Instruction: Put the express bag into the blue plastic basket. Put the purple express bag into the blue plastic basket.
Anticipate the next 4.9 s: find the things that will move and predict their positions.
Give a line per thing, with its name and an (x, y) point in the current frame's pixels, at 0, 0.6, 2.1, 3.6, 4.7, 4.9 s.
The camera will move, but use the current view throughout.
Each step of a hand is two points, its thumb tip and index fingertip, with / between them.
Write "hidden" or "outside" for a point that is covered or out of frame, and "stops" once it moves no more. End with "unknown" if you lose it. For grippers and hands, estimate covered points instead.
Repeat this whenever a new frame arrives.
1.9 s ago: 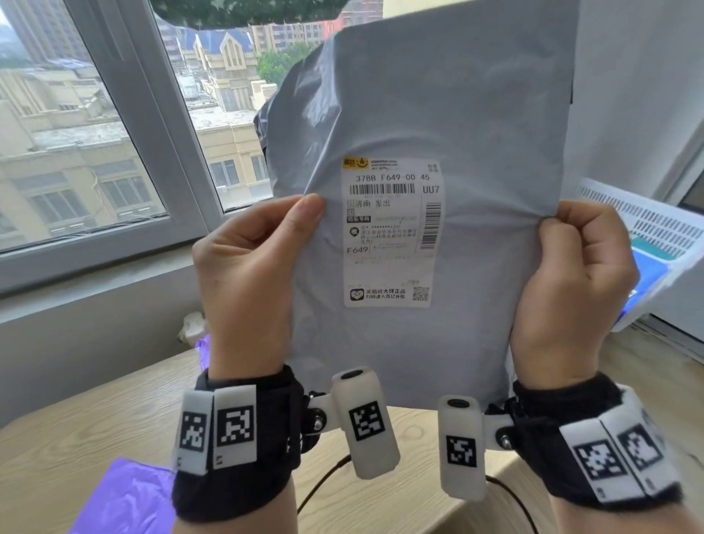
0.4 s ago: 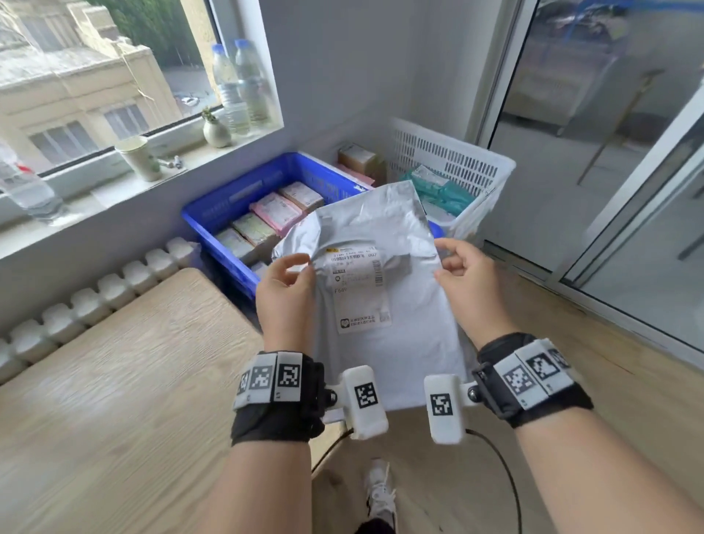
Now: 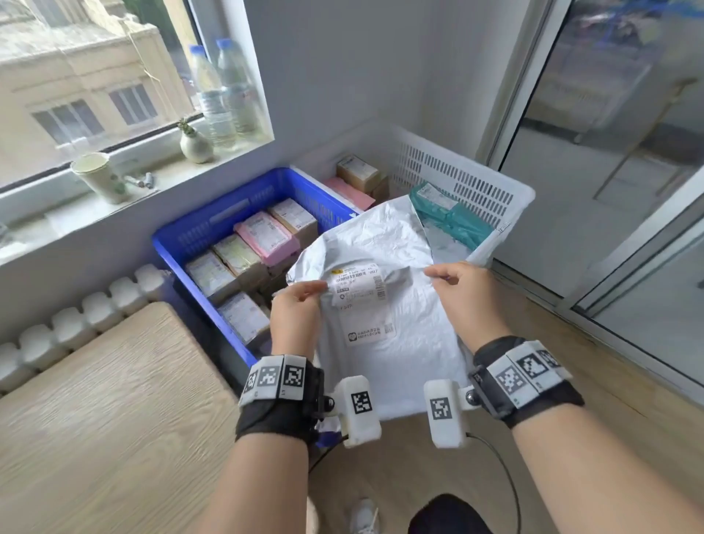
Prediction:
large gray express bag: (380, 303) (346, 263) (340, 306) (310, 312) stops
left hand: (312, 292)/(330, 285) (313, 273)/(316, 266) (355, 337)/(333, 297) (248, 366)/(224, 323) outside outside
right hand: (439, 281)/(422, 271) (382, 230)/(365, 226) (383, 305)/(339, 283) (299, 314)/(268, 294) outside outside

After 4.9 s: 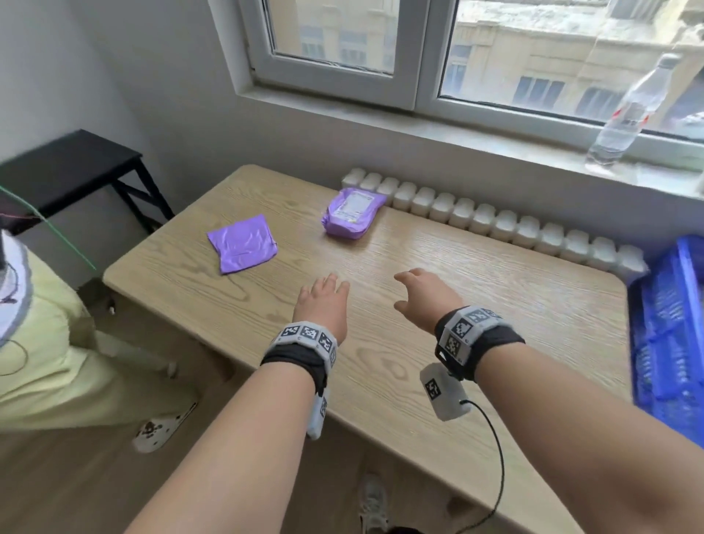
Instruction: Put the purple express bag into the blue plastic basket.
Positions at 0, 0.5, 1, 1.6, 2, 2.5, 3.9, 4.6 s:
thick purple express bag: (353, 211) (353, 211) (353, 212) (350, 230) (364, 228) (427, 228) (427, 103) (437, 59)
left hand: (334, 311)/(345, 276) (318, 253)/(326, 231) (322, 221)/(324, 216) (331, 234)/(328, 231) (345, 230)/(342, 228) (411, 186)/(418, 189) (371, 12)/(372, 18) (353, 11)/(358, 13)
right hand: (396, 301)/(395, 274) (366, 253)/(369, 235) (355, 225)/(363, 224) (353, 236)/(354, 237) (382, 230)/(376, 229) (442, 186)/(432, 188) (457, 36)/(449, 31) outside

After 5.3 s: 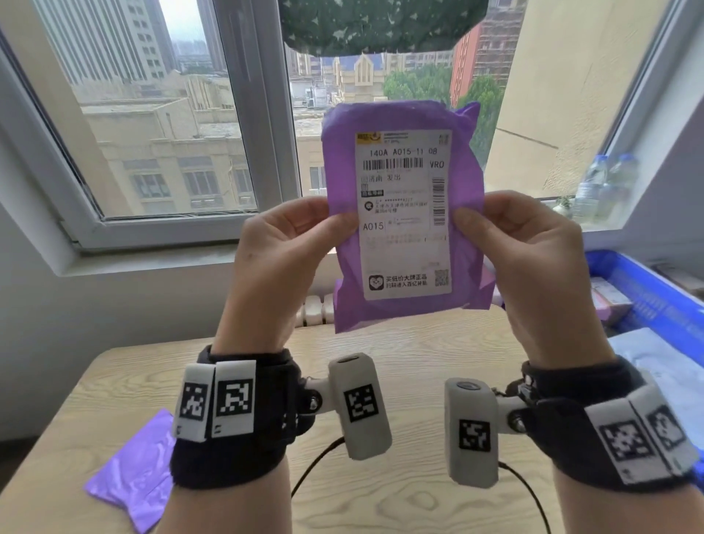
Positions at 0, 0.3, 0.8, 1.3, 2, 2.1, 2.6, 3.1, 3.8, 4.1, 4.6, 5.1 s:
thick purple express bag: (405, 215) (408, 183) (405, 182) (405, 221) (522, 337) (572, 349) outside outside outside outside outside outside
left hand: (352, 221)/(358, 207) (347, 215)/(351, 197) (347, 216)/(351, 196) (360, 237)/(364, 233) (482, 327)/(485, 331) (529, 336)/(532, 341) outside outside outside outside (694, 377)/(685, 372) outside/(670, 365)
right hand: (459, 217)/(457, 213) (468, 207)/(470, 198) (464, 208)/(463, 198) (457, 224)/(454, 224) (568, 361)/(564, 343) (620, 375)/(616, 355) outside outside outside outside outside outside/(697, 374)

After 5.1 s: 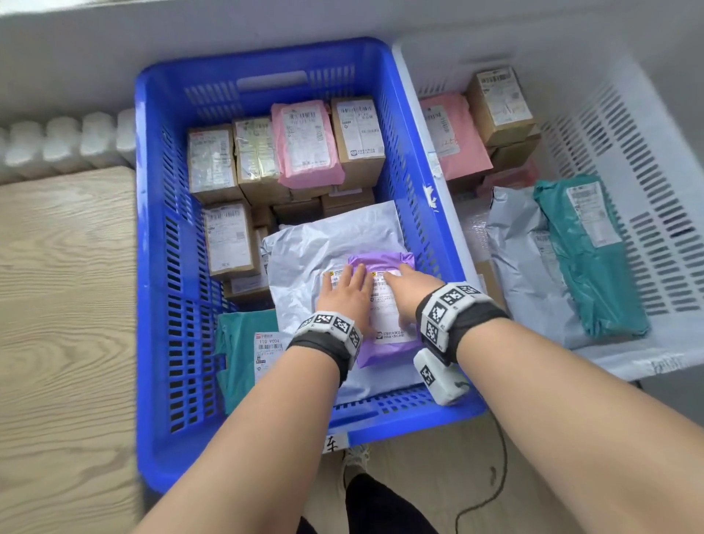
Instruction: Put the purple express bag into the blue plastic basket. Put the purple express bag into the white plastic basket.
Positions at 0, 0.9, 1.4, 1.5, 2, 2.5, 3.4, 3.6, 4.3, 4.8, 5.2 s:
thick purple express bag: (383, 306) (386, 333) (384, 341) (382, 341) (385, 340) (374, 317) stops
left hand: (372, 328)/(368, 268) (377, 330)/(373, 308) (372, 353)/(369, 306) (370, 354)/(369, 306) (351, 337)/(360, 315) (275, 297)/(291, 266) outside outside outside outside outside
right hand: (408, 319)/(390, 283) (406, 300)/(403, 301) (399, 317)/(403, 288) (398, 318)/(403, 288) (401, 301)/(400, 284) (352, 277)/(357, 260) outside outside outside outside outside

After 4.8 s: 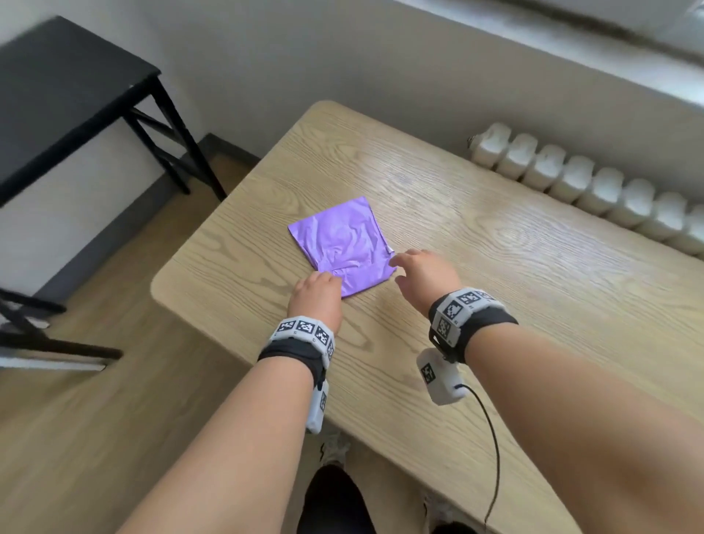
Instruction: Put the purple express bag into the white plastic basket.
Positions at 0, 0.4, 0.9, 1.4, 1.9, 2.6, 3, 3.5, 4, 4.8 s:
flat purple express bag: (344, 246) (344, 244) (430, 251) (574, 359) (551, 403) (548, 411) (641, 377) outside hidden hidden
left hand: (333, 294)/(340, 277) (328, 290)/(328, 290) (405, 244)/(404, 248) (567, 335)/(549, 300) (518, 392)/(515, 365) (524, 386)/(518, 387) (610, 363)/(606, 357) outside unknown
right hand: (400, 275)/(389, 262) (391, 287)/(380, 281) (464, 267)/(460, 266) (685, 334)/(671, 334) (641, 414)/(643, 390) (603, 429)/(600, 437) outside outside unknown

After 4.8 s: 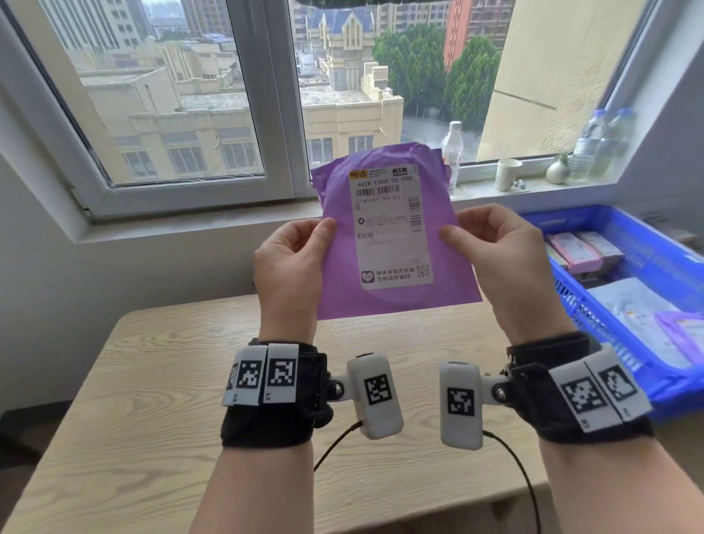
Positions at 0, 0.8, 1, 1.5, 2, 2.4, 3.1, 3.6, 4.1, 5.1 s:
flat purple express bag: (393, 231) (578, 298) (676, 328) outside outside outside outside outside outside outside
left hand: (332, 220)/(333, 225) (514, 284)/(517, 285) (608, 310)/(614, 313) outside outside outside outside outside outside outside
right hand: (443, 228)/(450, 222) (644, 315)/(648, 311) outside outside outside outside outside outside outside outside

